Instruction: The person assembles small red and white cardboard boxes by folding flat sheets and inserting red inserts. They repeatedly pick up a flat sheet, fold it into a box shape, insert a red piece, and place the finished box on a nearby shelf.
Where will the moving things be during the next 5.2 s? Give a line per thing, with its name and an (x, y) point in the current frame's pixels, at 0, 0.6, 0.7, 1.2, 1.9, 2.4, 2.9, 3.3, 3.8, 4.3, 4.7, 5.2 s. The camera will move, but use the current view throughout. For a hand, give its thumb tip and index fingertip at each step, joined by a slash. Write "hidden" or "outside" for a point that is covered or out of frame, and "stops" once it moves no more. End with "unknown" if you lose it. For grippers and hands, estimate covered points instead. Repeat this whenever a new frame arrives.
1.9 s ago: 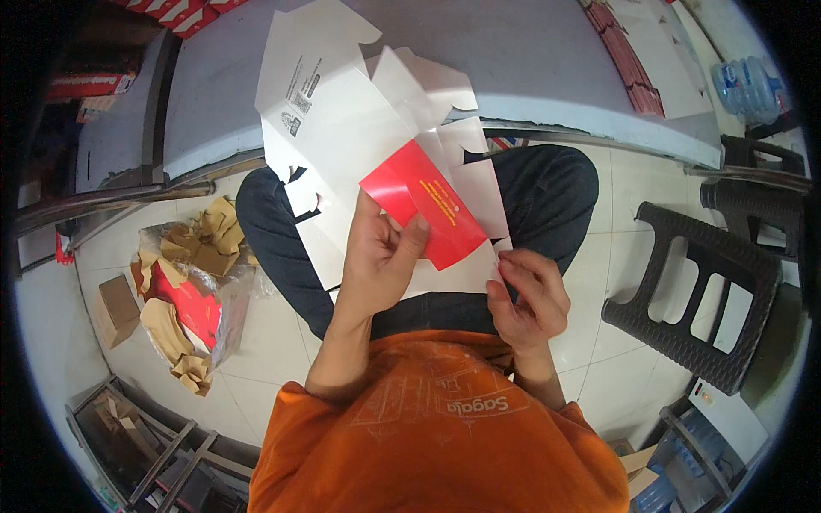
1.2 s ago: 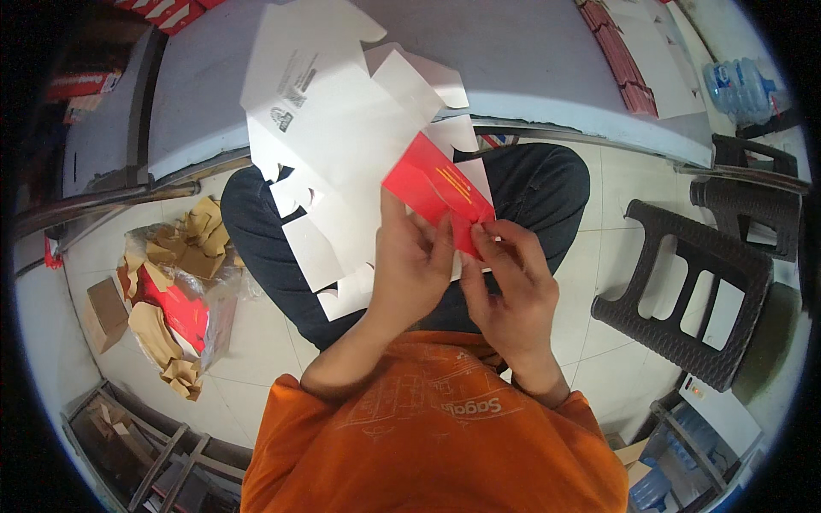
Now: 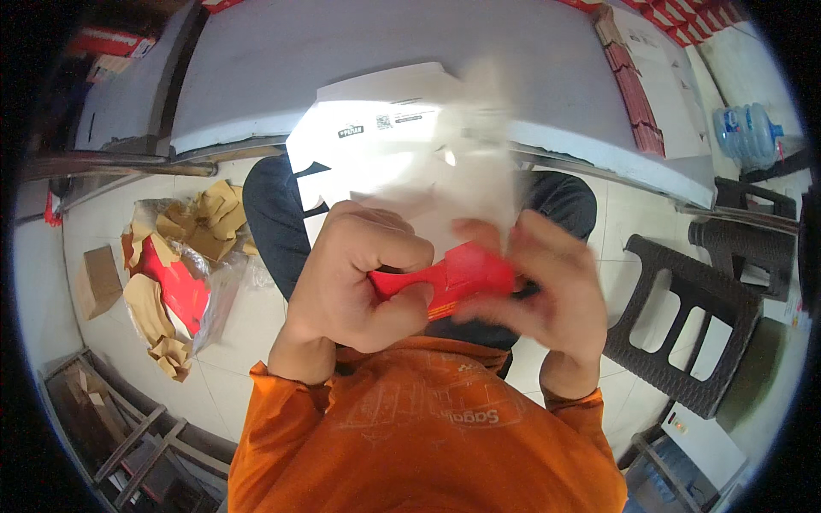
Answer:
red and white cardboard box: (455, 218) (443, 239) (428, 236) (436, 208) (417, 220) (405, 221) (418, 272) (419, 287) (462, 215) (394, 262) hidden hidden
red and white cardboard box: (372, 154) (372, 154) (372, 154) (372, 154) (372, 154) (372, 154) (372, 154) (372, 154) (372, 154) (372, 154) (372, 154) (384, 178)
left hand: (415, 282)/(388, 286) (418, 288)/(423, 273) (408, 279)/(412, 279) (419, 253)/(418, 213) (426, 209)/(431, 184) (432, 264)/(440, 220) (374, 289)/(414, 163) (378, 302)/(431, 191) (432, 221)/(405, 182) (371, 159)/(399, 170) (368, 230)/(391, 223) (511, 198)/(480, 153)
right hand: (469, 299)/(494, 228) (470, 337)/(477, 275) (454, 323)/(455, 288) (454, 284)/(479, 254) (488, 210)/(497, 188) (446, 272)/(445, 179) (453, 254)/(454, 188) (494, 247)/(458, 220) (512, 220)/(515, 203) (456, 318)/(427, 272) unknown

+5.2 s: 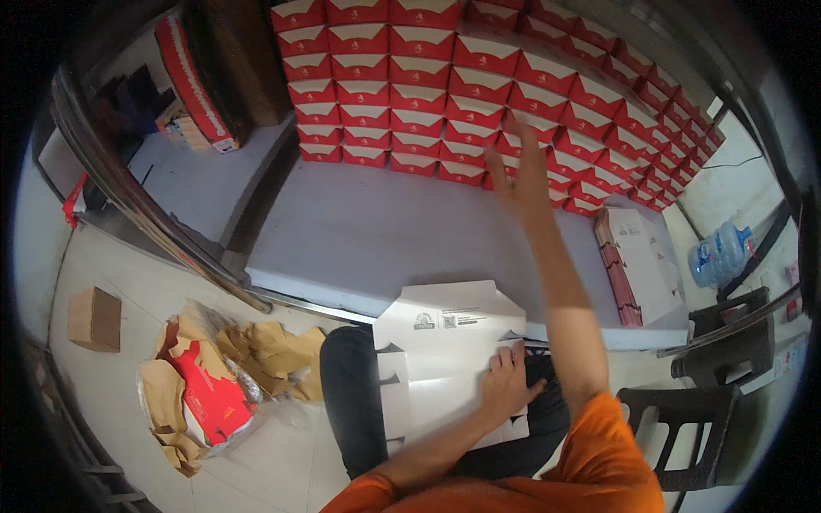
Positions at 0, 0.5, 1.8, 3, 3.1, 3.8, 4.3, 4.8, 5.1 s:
red and white cardboard box: (449, 366) (468, 374) (512, 383) (514, 400) (521, 407) (509, 393) (508, 423) (506, 413) (503, 414)
left hand: (535, 383)/(516, 351) (506, 395)/(503, 398) (527, 470)/(543, 423) (501, 465)/(505, 447) (491, 453)/(494, 442) (501, 396)/(499, 378) (513, 422)/(514, 406) (502, 394)/(506, 382) (497, 389)/(496, 378)
right hand: (500, 151)/(522, 126) (538, 423)/(545, 415) (524, 452)/(536, 453) (512, 471)/(521, 409) (527, 470)/(535, 431) (510, 458)/(527, 439) (516, 440)/(532, 422) (513, 429)/(523, 410) (511, 438)/(530, 419)

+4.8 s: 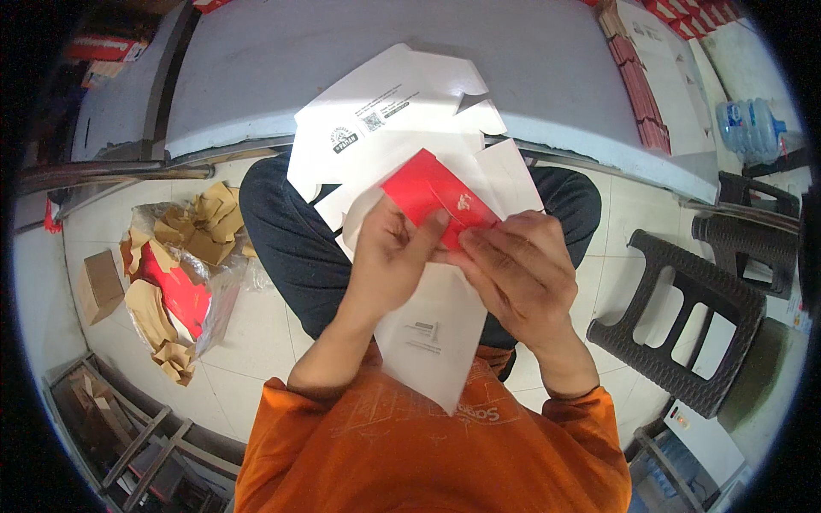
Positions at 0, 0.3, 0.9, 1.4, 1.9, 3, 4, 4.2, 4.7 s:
red and white cardboard box: (436, 250) (432, 252) (436, 247) (414, 247) (422, 254) (410, 290) (395, 207) hidden hidden
red and white cardboard box: (398, 135) (398, 135) (398, 135) (398, 135) (398, 135) (398, 135) (398, 135) (398, 182) (366, 194)
left hand: (440, 214)/(447, 195) (427, 207)/(430, 189) (443, 253)/(454, 228) (432, 230)/(433, 208) (242, 265)/(290, 210) (365, 289)/(425, 218) (347, 148)/(376, 149) (361, 256)/(335, 242) (322, 265)/(295, 245)
right hand: (460, 274)/(467, 245) (460, 288)/(482, 259) (457, 281)/(484, 231) (470, 293)/(454, 237) (538, 222)/(518, 196) (454, 269)/(467, 218) (494, 229)/(478, 179) unknown

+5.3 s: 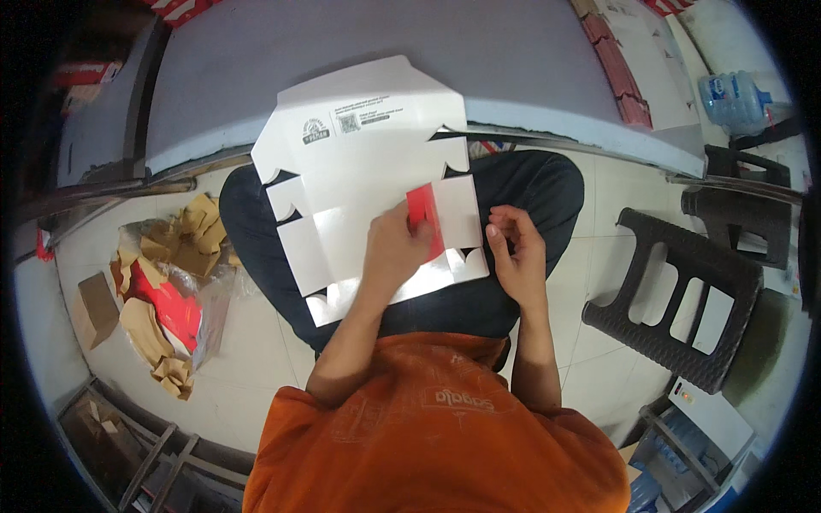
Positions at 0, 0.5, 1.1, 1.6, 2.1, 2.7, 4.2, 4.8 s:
red and white cardboard box: (372, 199) (374, 175) (420, 217) (390, 219) (381, 237) (389, 228) (361, 217) (395, 232)
left hand: (434, 227)/(424, 205) (436, 231)/(428, 207) (389, 307)/(393, 291) (332, 282)/(318, 302) (348, 318)/(327, 317) (348, 345)/(347, 312) (323, 233)/(328, 188) (407, 217)/(404, 198)
right hand: (491, 230)/(500, 212) (463, 292)/(469, 277) (483, 225)/(496, 172) (430, 244)/(436, 187) (412, 337)/(389, 259) (463, 275)/(479, 167) (424, 341)/(439, 266) (452, 250)/(449, 218)

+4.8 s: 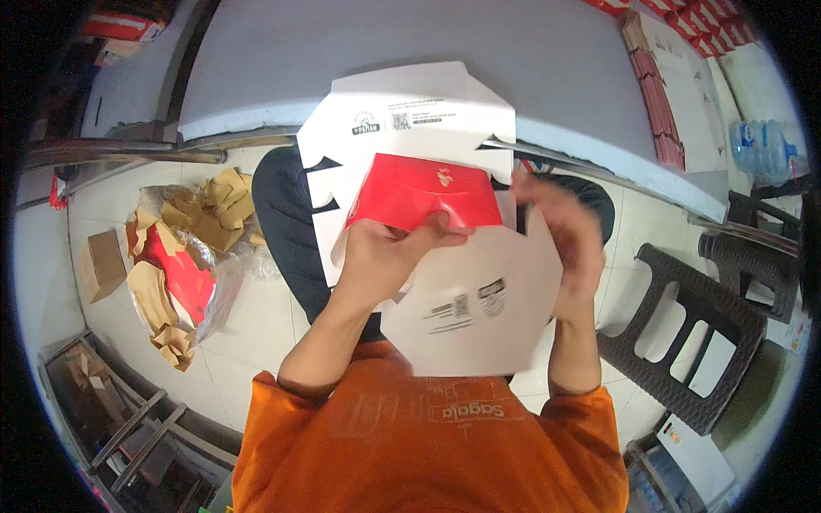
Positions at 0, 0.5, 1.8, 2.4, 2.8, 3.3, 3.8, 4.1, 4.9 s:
red and white cardboard box: (436, 237) (446, 252) (451, 239) (381, 267) (373, 170) hidden hidden hidden hidden
red and white cardboard box: (398, 135) (398, 135) (398, 135) (398, 135) (398, 135) (415, 191) (380, 194) (375, 191) (304, 230)
left hand: (448, 224)/(446, 205) (350, 321)/(387, 251) (418, 245)/(393, 202) (397, 154)/(425, 168) (380, 89)/(408, 116) (516, 239)/(498, 187) (465, 253)/(448, 214) (366, 235)/(349, 212) (270, 261)/(231, 238)
right hand: (489, 263)/(492, 231) (526, 251)/(529, 183) (501, 237)/(507, 213) (478, 286)/(461, 288) (474, 184)/(432, 91) unknown

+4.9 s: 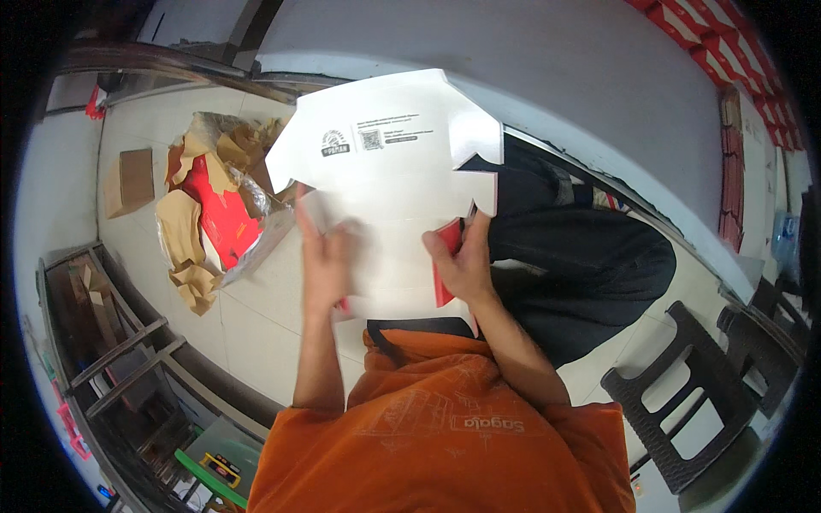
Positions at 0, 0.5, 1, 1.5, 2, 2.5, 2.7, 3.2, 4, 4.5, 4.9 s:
red and white cardboard box: (391, 205) (406, 202) (522, 228) (552, 236) (545, 213) (523, 243) (519, 227) (534, 262) (540, 241) (528, 264) (518, 259)
left hand: (340, 226)/(298, 190) (369, 225)/(326, 194) (583, 286)/(572, 248) (563, 254)/(571, 254) (558, 359)/(577, 306) (480, 332)/(474, 335) (465, 324)/(444, 328) (483, 360)/(501, 330) (548, 276)/(553, 233) (545, 283)/(555, 256) (544, 300)/(552, 262)
right hand: (426, 231)/(467, 189) (493, 225)/(496, 195) (547, 301)/(607, 236) (577, 349)/(607, 330) (565, 332)/(585, 330) (542, 293)/(557, 246) (510, 300)/(526, 254) (546, 332)/(618, 241) (527, 360)/(573, 325) (559, 301)/(582, 280) (554, 320)/(581, 255)

